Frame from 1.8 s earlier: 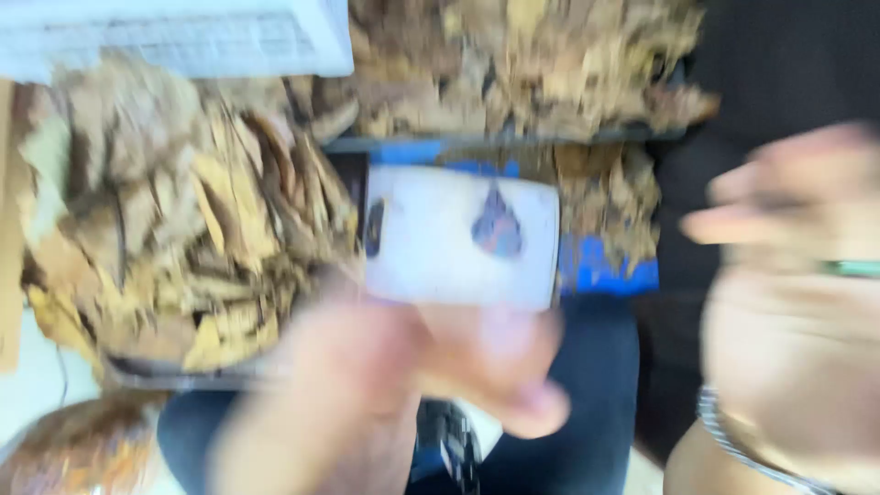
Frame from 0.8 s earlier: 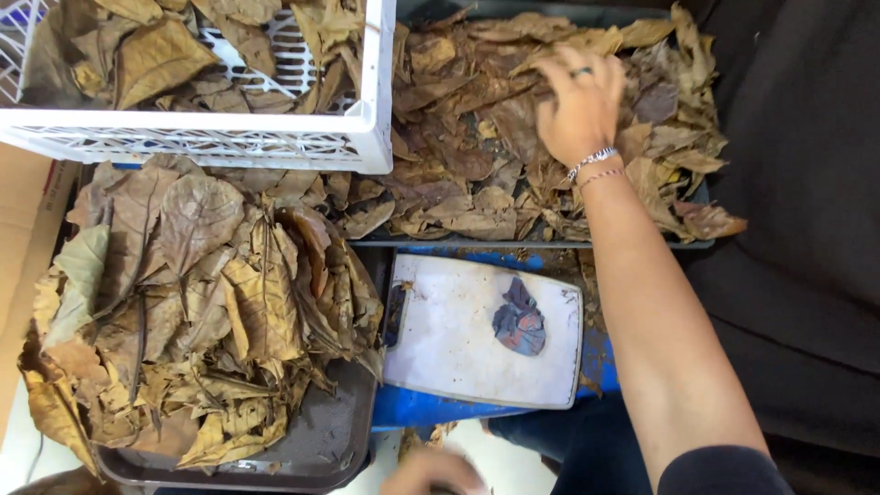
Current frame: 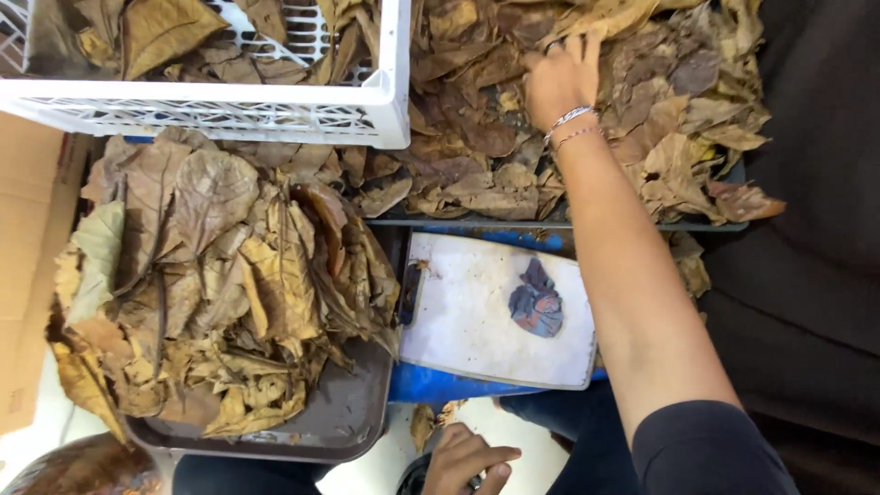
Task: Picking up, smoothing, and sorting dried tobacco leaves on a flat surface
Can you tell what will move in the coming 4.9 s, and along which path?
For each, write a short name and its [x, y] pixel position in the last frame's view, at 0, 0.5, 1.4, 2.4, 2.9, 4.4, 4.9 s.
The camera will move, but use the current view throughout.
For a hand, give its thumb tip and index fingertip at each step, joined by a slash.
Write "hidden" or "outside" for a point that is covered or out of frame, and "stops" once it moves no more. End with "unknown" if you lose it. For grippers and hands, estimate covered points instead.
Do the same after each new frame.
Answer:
broad brown tobacco leaf: hidden hidden [581, 82] [610, 207] [677, 153] [478, 298] [471, 309]
left hand: [510, 464]/[517, 459] [509, 464]/[514, 460] outside outside outside [459, 344]/[466, 322] [456, 352]/[461, 330]
right hand: [532, 75]/[534, 66] [560, 28]/[559, 25] [612, 72]/[598, 61] [641, 220]/[642, 199] [711, 207]/[733, 181] [517, 274]/[523, 263] [509, 255]/[520, 247]

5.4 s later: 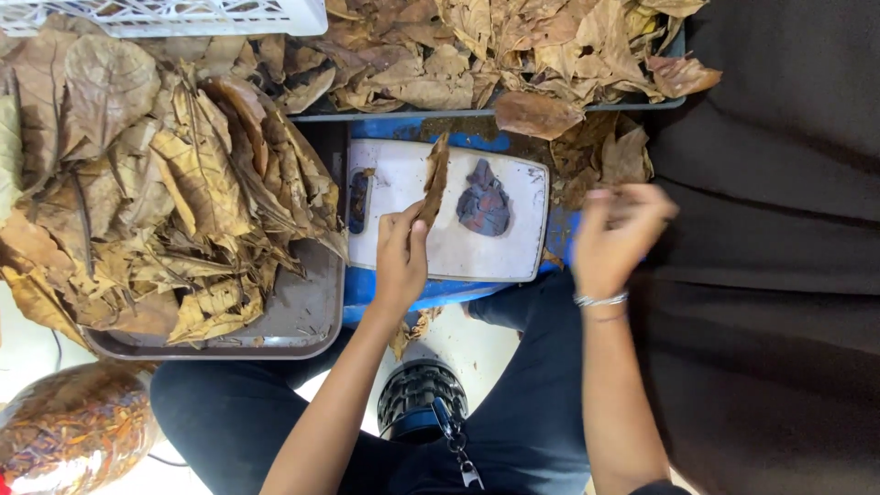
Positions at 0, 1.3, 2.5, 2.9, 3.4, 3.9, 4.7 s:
blue-gray cloth: [483, 201] [483, 201] [498, 190] [542, 175] [479, 211] [459, 217] [487, 219]
broad brown tobacco leaf: [435, 186] [443, 197] [451, 230] [453, 230] [455, 231] [454, 221] [463, 215]
left hand: [417, 221]/[425, 201] [423, 201]/[432, 207] [459, 243]/[444, 202] [468, 241]/[438, 197] [464, 243]/[435, 193] [455, 251]/[439, 182] [457, 235]/[451, 208]
right hand: [592, 191]/[613, 185] [460, 219]/[457, 212] [485, 212]/[489, 186] [535, 189]/[538, 162] [483, 229]/[471, 201] [474, 218]/[466, 204] [470, 237]/[482, 216]

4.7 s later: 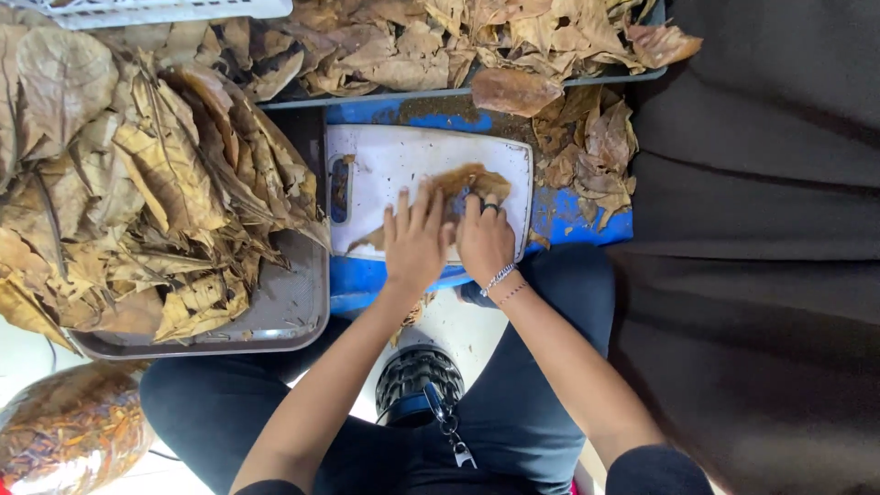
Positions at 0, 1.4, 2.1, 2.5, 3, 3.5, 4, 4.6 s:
blue-gray cloth: [472, 202] [461, 202] [465, 170] [475, 158] [492, 136] [450, 166] [419, 205] [483, 154]
broad brown tobacco leaf: [451, 201] [446, 208] [447, 210] [446, 205] [452, 203] [446, 206] [464, 184] [455, 195]
left hand: [446, 222]/[438, 194] [438, 221]/[431, 195] [439, 235]/[420, 186] [430, 227]/[422, 199] [429, 231]/[421, 201] [425, 231]/[419, 208] stops
right hand: [461, 223]/[471, 201] [472, 213]/[473, 198] [464, 172]/[468, 183] [472, 165]/[475, 163] [488, 154]/[490, 152] [450, 189]/[447, 172] [437, 208]/[432, 199] [481, 168]/[484, 165]

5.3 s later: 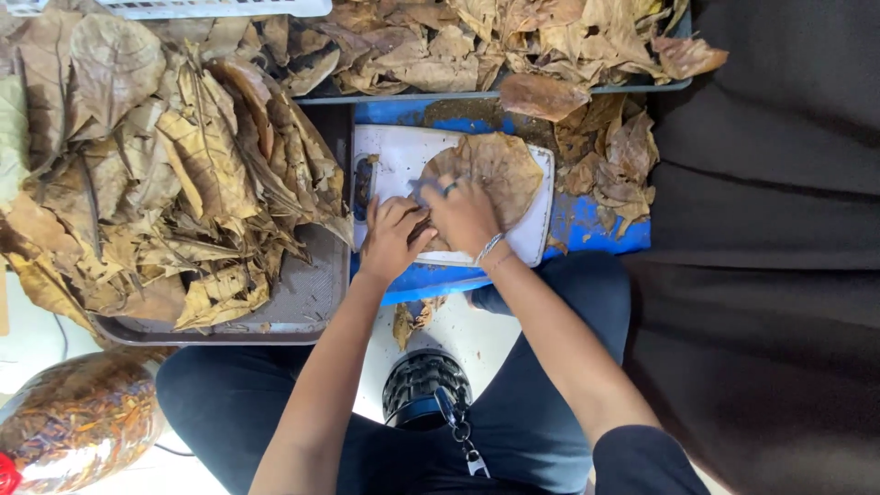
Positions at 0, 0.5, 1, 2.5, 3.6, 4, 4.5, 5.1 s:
blue-gray cloth: [428, 190] [441, 171] [485, 168] hidden hidden hidden hidden hidden
broad brown tobacco leaf: [481, 186] [473, 189] [465, 192] [481, 183] [486, 170] [484, 171] [490, 169] [474, 180]
left hand: [437, 230]/[426, 211] [427, 214]/[423, 207] [428, 221]/[426, 211] [430, 221]/[431, 215] [425, 226]/[423, 229] stops
right hand: [444, 187]/[448, 187] [443, 168]/[454, 180] [480, 175]/[486, 172] [451, 223]/[455, 205] [465, 193]/[471, 191] [444, 216]/[448, 199] [429, 203]/[429, 189] [489, 154]/[498, 146]

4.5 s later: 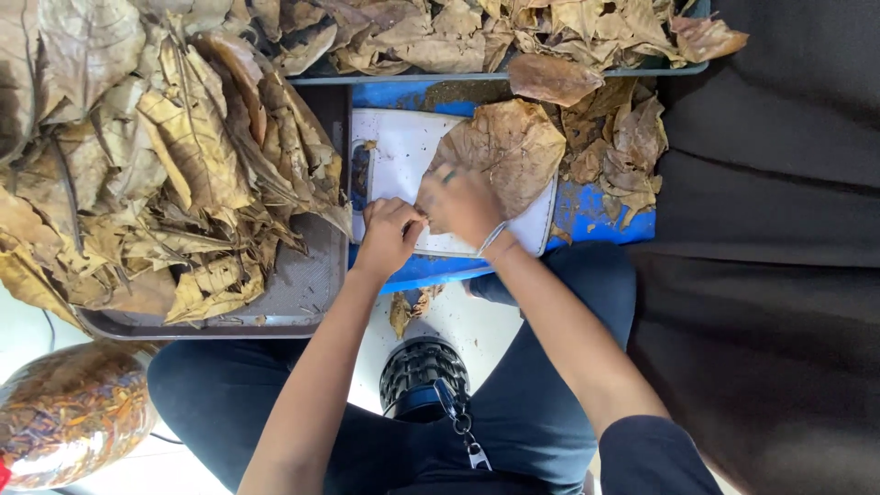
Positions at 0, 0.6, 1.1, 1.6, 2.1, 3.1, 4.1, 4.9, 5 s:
broad brown tobacco leaf: [498, 159] [481, 171] [484, 173] [491, 169] [483, 168] [473, 173] [476, 171] [494, 190] [481, 195]
left hand: [422, 220]/[422, 224] [422, 221]/[422, 226] [423, 223]/[423, 229] [439, 229]/[426, 226] [430, 224]/[435, 235] [450, 221]/[441, 193] [436, 208]/[428, 211] [442, 224]/[442, 223] [442, 225]/[442, 224]
right hand: [433, 193]/[433, 179] [496, 143]/[506, 134] [503, 155]/[509, 150] [586, 158]/[583, 157] [622, 161]/[618, 159] [466, 184]/[475, 175] [465, 198]/[478, 179] [455, 188]/[465, 163] [485, 159]/[498, 144]

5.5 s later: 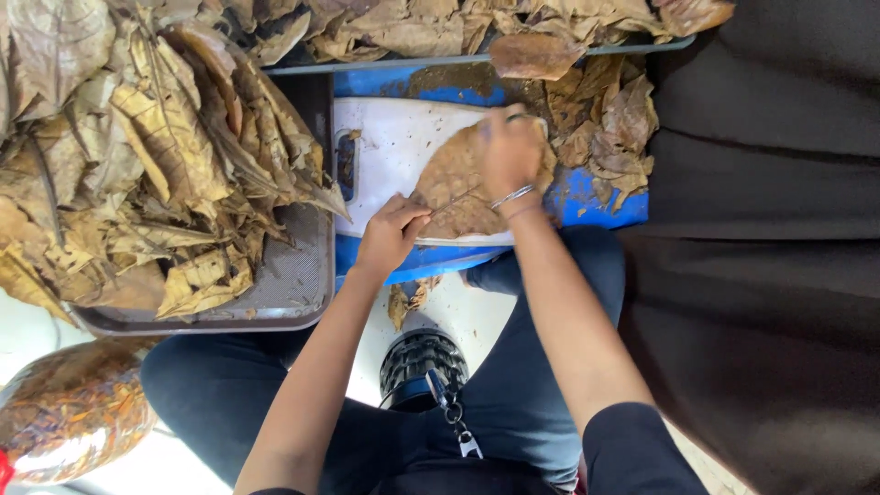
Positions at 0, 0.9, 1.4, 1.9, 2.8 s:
right hand: [473, 136]/[495, 112] [477, 126]/[477, 152] [448, 182]/[446, 171] [448, 168]/[452, 167] [476, 143]/[487, 147]

